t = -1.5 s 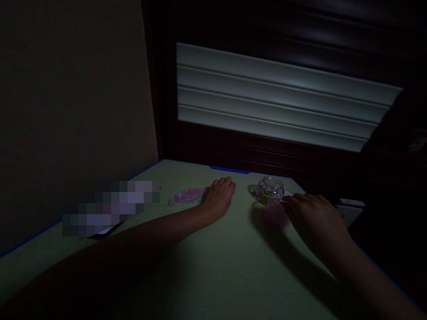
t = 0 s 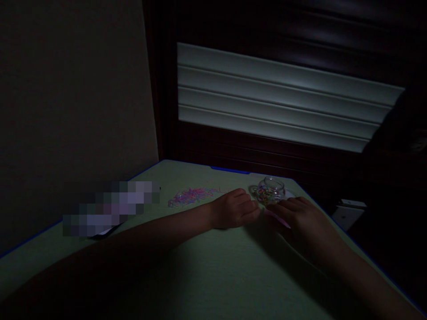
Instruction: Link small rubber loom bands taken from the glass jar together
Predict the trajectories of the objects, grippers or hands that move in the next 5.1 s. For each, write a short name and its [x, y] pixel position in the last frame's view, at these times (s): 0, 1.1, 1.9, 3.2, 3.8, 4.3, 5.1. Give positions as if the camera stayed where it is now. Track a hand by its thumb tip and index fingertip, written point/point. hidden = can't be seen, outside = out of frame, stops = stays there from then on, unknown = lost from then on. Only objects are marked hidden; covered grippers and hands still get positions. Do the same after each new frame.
small rubber loom band: [262, 209] [264, 210] [287, 200] hidden hidden hidden hidden
left hand: [254, 213]/[258, 213] [254, 213]/[257, 212] [253, 212]/[256, 211] [232, 191]/[231, 194] [233, 192]/[231, 194] [231, 191]/[231, 195] [239, 190]/[240, 190]
right hand: [273, 217]/[271, 217] [277, 215]/[278, 219] [296, 205]/[294, 208] [289, 207]/[287, 209] [289, 207]/[287, 209] [289, 208]/[287, 210] [287, 209]/[284, 210]

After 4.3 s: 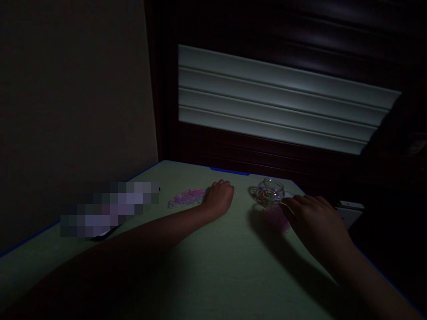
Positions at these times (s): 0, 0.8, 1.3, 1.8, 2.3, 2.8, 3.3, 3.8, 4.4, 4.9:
small rubber loom band: hidden hidden [257, 199] [263, 208] [263, 211] [263, 209] [283, 201] [284, 201] [283, 202] hidden
left hand: [231, 192]/[231, 196] [239, 191]/[240, 191] [251, 203]/[254, 202] [254, 212]/[258, 213] [255, 215]/[259, 215] [254, 212]/[259, 212] [252, 211]/[257, 211] [253, 211]/[257, 211] [253, 210]/[257, 210] [247, 198]/[246, 198]
right hand: [288, 209]/[286, 211] [287, 210]/[283, 211] [276, 214]/[274, 213] [271, 219]/[269, 216] [272, 221]/[272, 221] [275, 221]/[273, 220] [298, 210]/[290, 210] [298, 210]/[288, 207] [298, 210]/[288, 208] [285, 212]/[280, 213]

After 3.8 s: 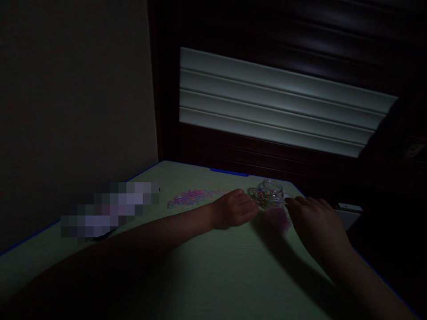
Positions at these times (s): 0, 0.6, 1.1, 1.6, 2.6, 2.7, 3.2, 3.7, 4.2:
small rubber loom band: hidden hidden hidden hidden hidden hidden hidden [253, 192] [261, 209]
left hand: [252, 212]/[257, 212] [253, 211]/[256, 211] [247, 199]/[246, 200] [216, 179]/[217, 181] [208, 181]/[208, 182] [208, 180]/[209, 181] [224, 183]/[225, 185] [249, 199]/[252, 202] [255, 210]/[259, 213]
right hand: [297, 212]/[287, 209] [297, 212]/[287, 210] [284, 213]/[279, 214] [289, 215]/[279, 213] [284, 215]/[279, 216] [284, 215]/[278, 215] [285, 215]/[278, 214] [282, 214]/[279, 215] [279, 216]/[276, 216]

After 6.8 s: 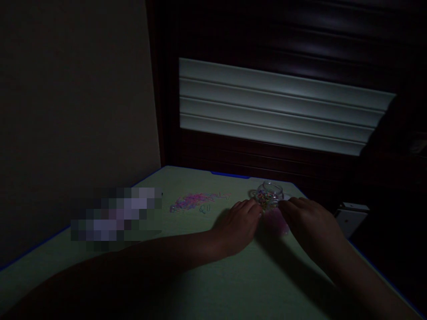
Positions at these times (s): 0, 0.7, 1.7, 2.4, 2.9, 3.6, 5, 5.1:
left hand: [258, 216]/[262, 218] [246, 203]/[249, 206] [202, 206]/[205, 210] [202, 214]/[205, 216] [210, 214]/[210, 217] [232, 213]/[232, 219] [225, 206]/[226, 217] unknown
right hand: [288, 214]/[283, 215] [280, 217]/[276, 216] [276, 216]/[273, 218] [275, 218]/[275, 222] [275, 218]/[275, 222] [265, 228]/[256, 221] [230, 223]/[228, 219] [231, 223]/[228, 218]

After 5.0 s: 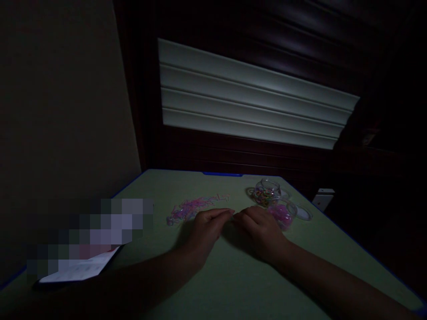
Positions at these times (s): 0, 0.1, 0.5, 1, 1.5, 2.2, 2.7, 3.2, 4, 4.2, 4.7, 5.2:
small rubber loom band: [233, 215] [234, 214] [235, 216] [240, 218] [250, 207] [283, 196] hidden hidden hidden hidden hidden hidden
right hand: [238, 227]/[235, 222] [239, 226]/[235, 222] [244, 227]/[239, 220] [252, 227]/[245, 223] [262, 215]/[255, 211] [293, 198]/[289, 200] [293, 200]/[286, 200] [255, 226]/[252, 225] [258, 222]/[256, 223] stops

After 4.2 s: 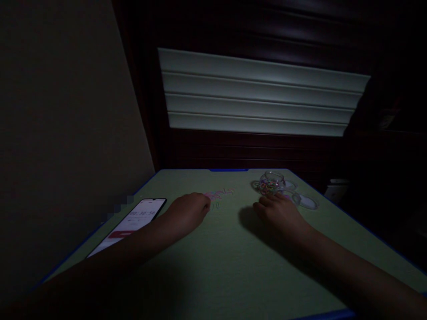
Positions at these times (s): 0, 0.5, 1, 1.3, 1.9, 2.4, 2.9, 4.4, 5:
small rubber loom band: [218, 205] [218, 205] [218, 205] [221, 206] [228, 208] [234, 210] [238, 210] [281, 190] hidden
left hand: [209, 207]/[206, 216] [208, 210]/[208, 213] [202, 212]/[208, 214] [204, 213]/[210, 213] [208, 210]/[215, 208] [228, 219]/[229, 220] stops
right hand: [262, 211]/[260, 213] [262, 211]/[260, 213] [260, 212]/[259, 213] [260, 212]/[259, 213] [259, 211]/[260, 213] [256, 209]/[255, 209] [252, 218]/[243, 209] [289, 194]/[284, 194] [292, 194]/[288, 195]

